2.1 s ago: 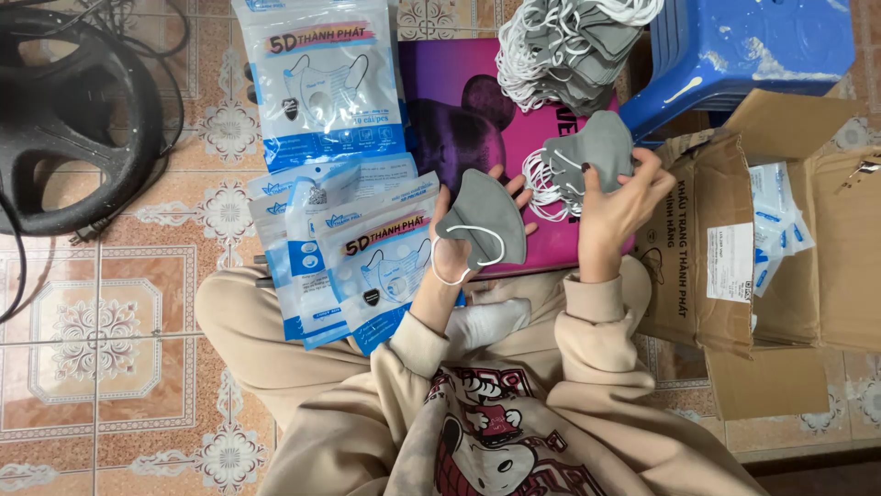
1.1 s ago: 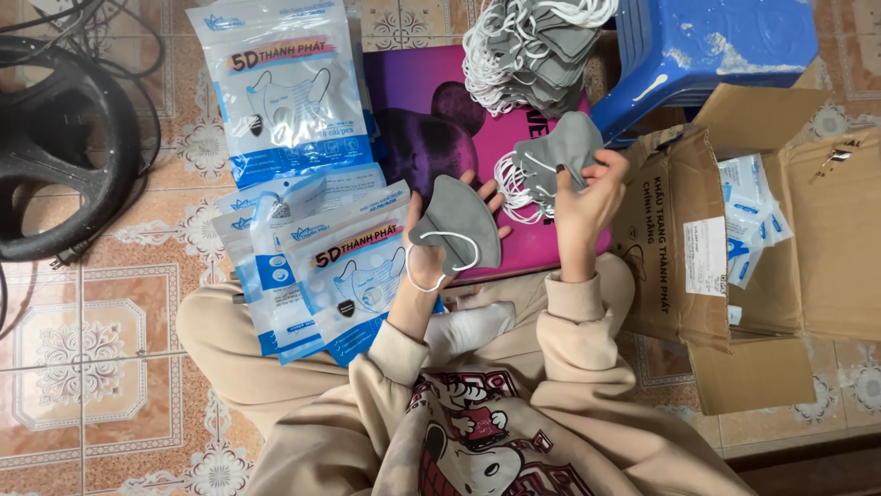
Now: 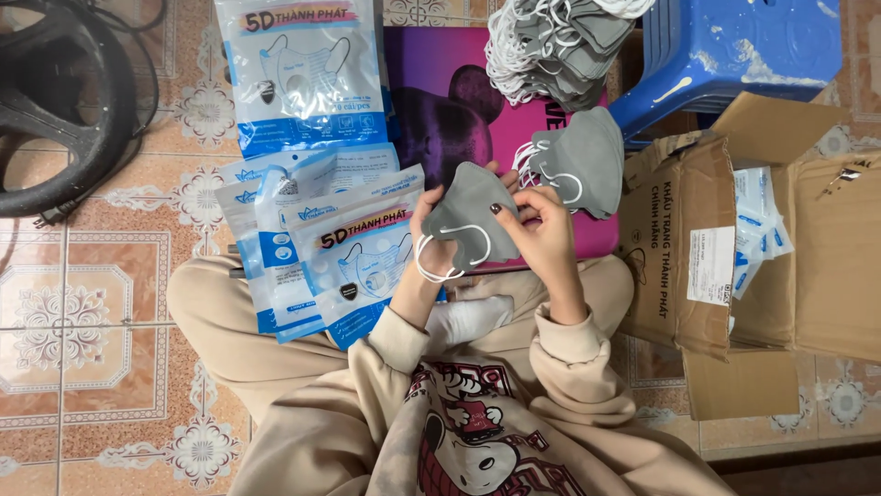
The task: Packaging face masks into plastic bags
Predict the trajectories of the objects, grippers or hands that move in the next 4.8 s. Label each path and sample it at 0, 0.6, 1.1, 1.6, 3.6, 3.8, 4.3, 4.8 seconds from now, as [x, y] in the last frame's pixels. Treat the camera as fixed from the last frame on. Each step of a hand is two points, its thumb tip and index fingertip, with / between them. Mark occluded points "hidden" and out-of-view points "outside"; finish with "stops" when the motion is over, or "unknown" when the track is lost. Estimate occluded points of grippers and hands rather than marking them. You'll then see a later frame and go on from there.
gray face mask: [586, 160] [588, 153] [587, 151] [801, 409] hidden hidden hidden hidden
gray face mask: hidden hidden hidden [584, 162] [588, 153] [625, 164] [476, 217] hidden
right hand: [498, 212]/[508, 206] [599, 164]/[626, 159] [597, 163]/[618, 162] [793, 357]/[804, 340] [598, 159]/[609, 156] [651, 189]/[663, 183] [494, 214]/[507, 190] [613, 150]/[637, 145]

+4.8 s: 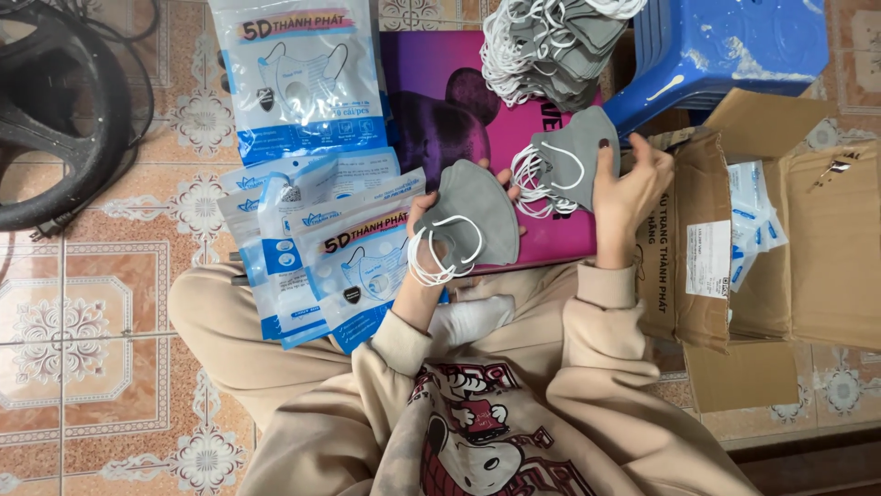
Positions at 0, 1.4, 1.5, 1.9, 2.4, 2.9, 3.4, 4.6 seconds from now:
gray face mask: [582, 156] [581, 158] [582, 159] [810, 265] [477, 211] hidden hidden hidden
gray face mask: hidden hidden hidden [583, 159] [583, 159] [581, 154] [580, 155] [807, 291]
right hand: [605, 148]/[628, 142] [610, 152]/[619, 132] [609, 152]/[612, 137] [793, 232]/[808, 186] [487, 198]/[503, 191] [597, 135]/[612, 123] [589, 134]/[612, 136] [805, 249]/[831, 224]

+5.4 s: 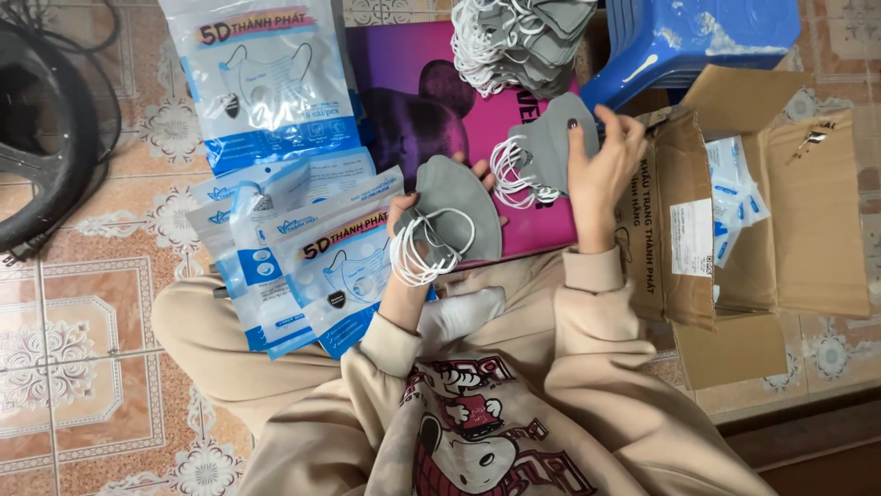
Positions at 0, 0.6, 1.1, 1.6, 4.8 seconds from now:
gray face mask: [562, 141] [559, 142] [601, 142] [452, 211] hidden
left hand: [408, 201]/[459, 152] [410, 198]/[461, 151] [415, 198]/[461, 156] [422, 190]/[452, 168] unknown
right hand: [575, 127]/[597, 111] [569, 130]/[594, 130] [666, 132]/[666, 141] [474, 182]/[483, 179] [574, 130]/[590, 123]

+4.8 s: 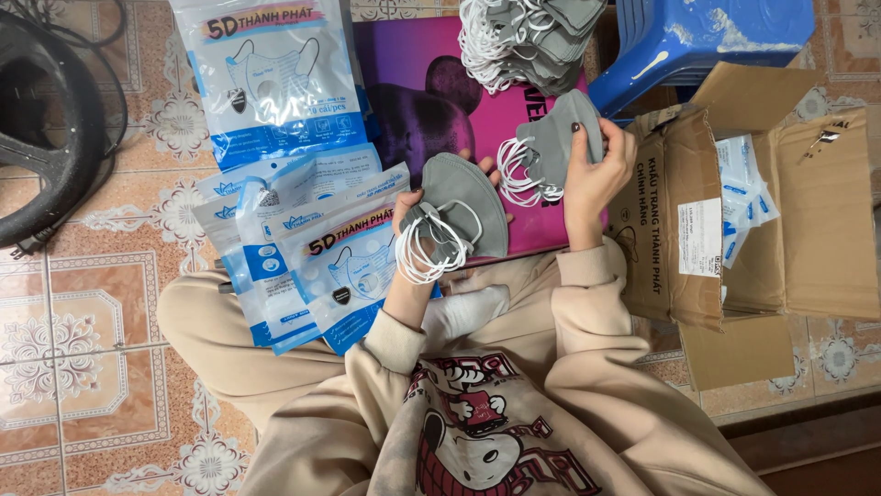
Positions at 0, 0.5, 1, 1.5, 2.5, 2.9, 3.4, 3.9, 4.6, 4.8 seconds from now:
gray face mask: [567, 135] [563, 134] [749, 178] [457, 195] hidden hidden hidden hidden hidden hidden
gray face mask: hidden hidden [567, 142] [567, 142] [567, 139] [567, 139] [566, 142] [518, 220] hidden hidden
right hand: [580, 128]/[596, 121] [590, 127]/[597, 109] [691, 161]/[691, 171] [460, 187]/[483, 175] [586, 128]/[602, 111] [589, 129]/[600, 114] [608, 142]/[614, 144] [536, 198]/[540, 170] [585, 127]/[611, 115] [583, 128]/[609, 115]

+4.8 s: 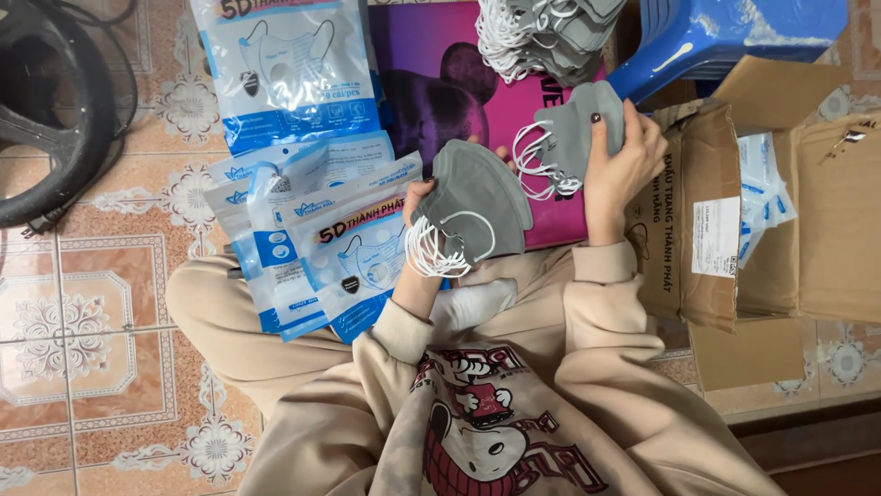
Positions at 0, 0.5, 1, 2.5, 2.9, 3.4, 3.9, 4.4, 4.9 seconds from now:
stack of gray face masks: [476, 200] [479, 200] [472, 206] [538, 226] [513, 197] [495, 210] [492, 224] [492, 227] [507, 202]
gray face mask: [585, 128] [577, 134] [480, 200] hidden hidden hidden hidden hidden hidden
left hand: [465, 200]/[467, 160] [471, 204]/[470, 165] [475, 202]/[472, 166] [486, 262]/[490, 176] [478, 184]/[446, 128] [448, 180]/[427, 129] [394, 179]/[445, 191] [484, 179]/[444, 161] [346, 207]/[341, 168]
right hand: [599, 120]/[626, 107] [610, 127]/[613, 120] [497, 178]/[508, 172] [540, 209]/[564, 194] [604, 170]/[552, 117] [575, 201]/[541, 153] [565, 188]/[534, 190] [551, 174]/[526, 177] [531, 176]/[517, 176]

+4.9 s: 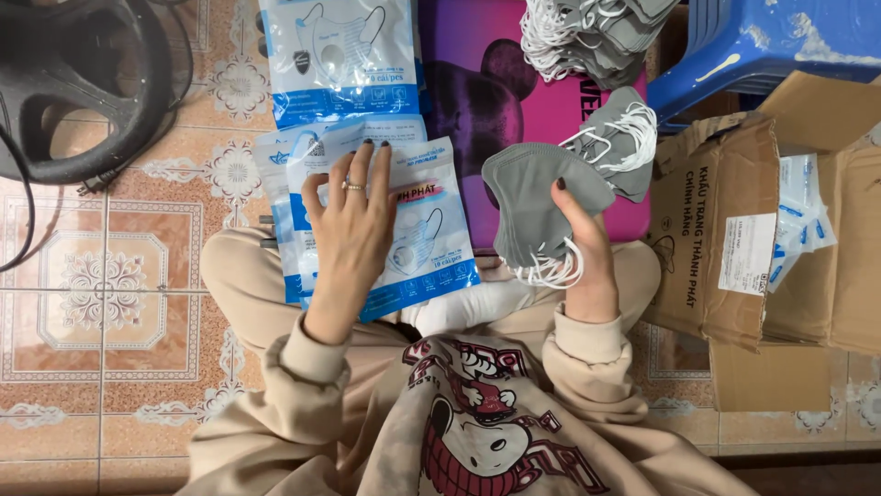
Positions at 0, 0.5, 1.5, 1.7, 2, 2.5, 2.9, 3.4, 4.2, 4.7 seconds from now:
stack of gray face masks: [541, 201] [543, 199] [551, 185] [549, 197] [528, 258] [535, 275] hidden hidden [550, 272] hidden
blue and white plastic mask bag: [402, 230] [409, 245] [495, 265] [513, 276] [514, 334] [446, 298] [456, 307] [527, 371] [541, 286] [539, 277]
left hand: [384, 191]/[385, 151] [379, 192]/[385, 194] [464, 255]/[482, 251] [473, 270]/[495, 269] [476, 299]/[510, 303] [550, 314]/[540, 306] [569, 344]/[556, 338] [551, 313]/[533, 313] [538, 286]/[508, 276] [511, 240]/[458, 242]
right hand: [568, 176]/[553, 176] [570, 169]/[555, 171] [546, 176]/[549, 153] [536, 196]/[536, 173] [521, 293]/[529, 270] [509, 257]/[502, 251] [530, 320]/[527, 304] [563, 310]/[564, 295] [597, 299]/[582, 276] [596, 211]/[600, 208]

